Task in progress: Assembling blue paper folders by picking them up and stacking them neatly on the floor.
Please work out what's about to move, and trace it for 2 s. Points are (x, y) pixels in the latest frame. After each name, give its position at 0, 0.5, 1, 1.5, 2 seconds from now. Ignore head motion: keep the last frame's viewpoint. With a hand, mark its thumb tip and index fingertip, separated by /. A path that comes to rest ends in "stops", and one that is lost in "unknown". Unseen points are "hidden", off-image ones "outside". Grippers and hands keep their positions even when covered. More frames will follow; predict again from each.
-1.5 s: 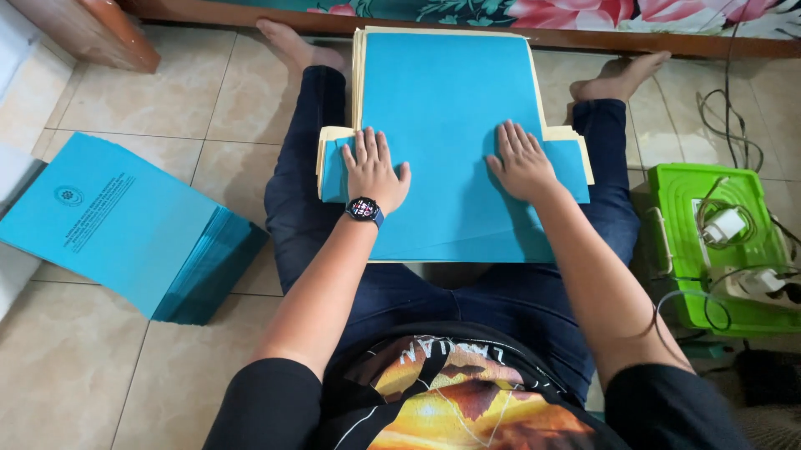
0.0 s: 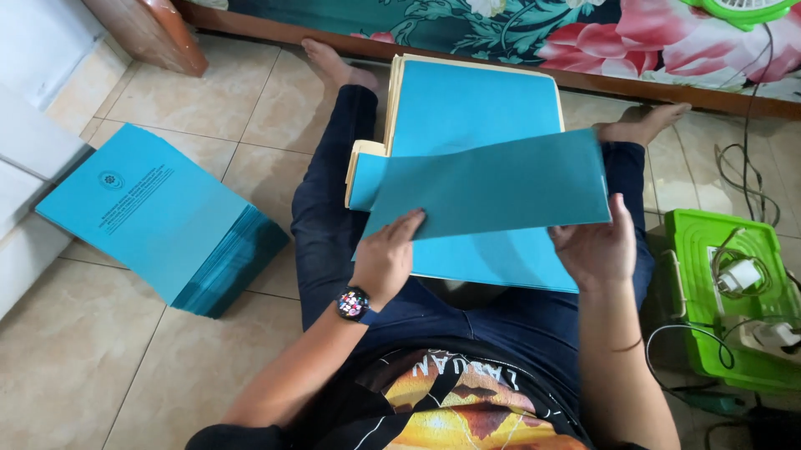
blue paper folder with printed emblem: (488, 188) (347, 149) (128, 180) (124, 223) (108, 216)
left hand: (407, 234)/(424, 213) (311, 225)/(312, 229) (160, 280)/(100, 269) (187, 293)/(153, 295) (185, 286)/(153, 287)
right hand: (604, 201)/(586, 202) (458, 244)/(446, 229) (255, 203)/(250, 188) (220, 245)/(227, 212) (228, 256)/(225, 220)

